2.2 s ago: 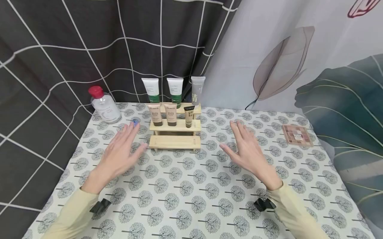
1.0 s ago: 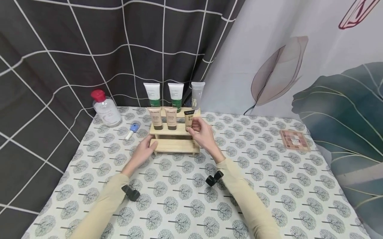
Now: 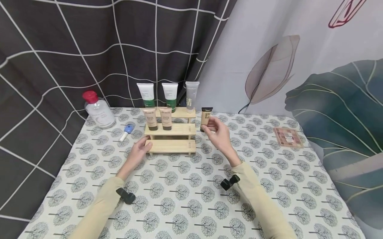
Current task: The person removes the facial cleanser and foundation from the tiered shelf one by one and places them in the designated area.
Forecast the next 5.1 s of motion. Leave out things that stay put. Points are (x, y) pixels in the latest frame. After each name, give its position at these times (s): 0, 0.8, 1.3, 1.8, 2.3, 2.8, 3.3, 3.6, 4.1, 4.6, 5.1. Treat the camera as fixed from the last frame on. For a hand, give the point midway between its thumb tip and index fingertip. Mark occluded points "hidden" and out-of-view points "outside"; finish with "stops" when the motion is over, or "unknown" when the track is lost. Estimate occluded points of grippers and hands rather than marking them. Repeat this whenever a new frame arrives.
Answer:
small gold and black foundation tube: (205, 118) (209, 140) (204, 146) (203, 148) stops
beige BB cream tube: (166, 118) (166, 118) (166, 118) (166, 118) (166, 118) (166, 118) (166, 118) (166, 118) (166, 119) (174, 117) (190, 114)
right hand: (206, 124) (210, 148) (206, 153) (207, 151) (205, 139) (194, 128) (180, 122) (173, 121) (171, 122) (178, 120) (194, 118)

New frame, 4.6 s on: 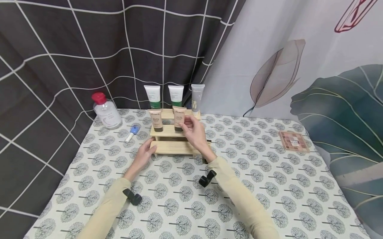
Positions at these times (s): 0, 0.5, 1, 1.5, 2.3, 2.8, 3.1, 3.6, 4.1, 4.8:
beige BB cream tube: (179, 119) (195, 116) (211, 119) (221, 130) (224, 145) (225, 150) (226, 152) (228, 156) stops
right hand: (183, 122) (199, 120) (214, 123) (224, 133) (226, 150) (226, 154) (228, 155) (229, 147) (217, 137) (194, 124)

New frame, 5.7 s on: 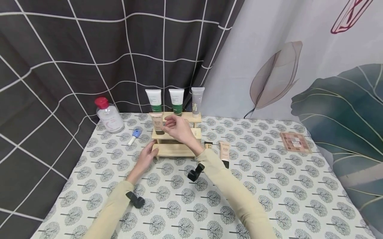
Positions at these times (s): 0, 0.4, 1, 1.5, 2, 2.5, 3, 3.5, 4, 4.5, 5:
beige BB cream tube: (157, 123) (158, 124) (167, 119) (184, 120) (202, 125) (218, 132) (233, 138) (243, 147) (242, 153) (243, 155) (245, 151)
right hand: (165, 124) (161, 125) (171, 120) (187, 120) (204, 126) (221, 133) (237, 141) (246, 149) (245, 154) (246, 156) (249, 148)

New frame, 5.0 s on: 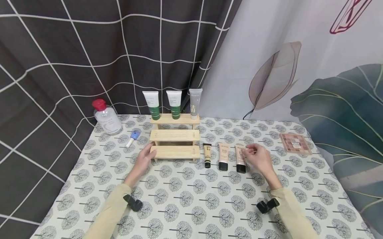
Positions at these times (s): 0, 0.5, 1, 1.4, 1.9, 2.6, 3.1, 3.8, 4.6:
translucent cleanser tube: (195, 103) (195, 103) (195, 103) (195, 103) (195, 103) (211, 104) (210, 119) (208, 131) (208, 132)
right hand: (248, 150) (228, 128) (211, 115) (203, 111) (197, 109) (211, 111) (212, 125) (210, 135) (210, 109)

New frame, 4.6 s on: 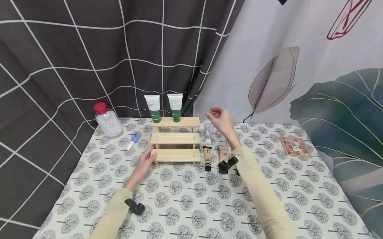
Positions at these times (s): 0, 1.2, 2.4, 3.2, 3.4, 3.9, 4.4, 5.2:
white and green cleanser tube: (175, 108) (175, 107) (213, 106) (224, 120) (225, 125) (222, 133) (223, 136) (224, 136)
right hand: (210, 112) (180, 109) (217, 108) (228, 121) (229, 126) (227, 132) (229, 130) (204, 115)

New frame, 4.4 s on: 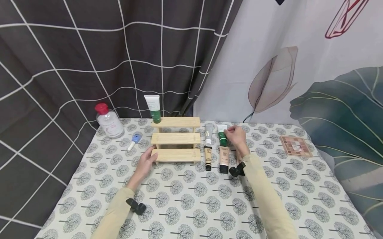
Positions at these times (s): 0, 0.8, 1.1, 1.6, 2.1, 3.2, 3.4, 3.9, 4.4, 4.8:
white and green cleanser tube: (154, 108) (154, 108) (154, 108) (154, 108) (154, 109) (173, 102) (181, 101) (198, 101) (222, 108) (236, 117)
right hand: (229, 130) (204, 115) (194, 111) (175, 112) (160, 113) (177, 107) (184, 106) (200, 107) (224, 113) (239, 123)

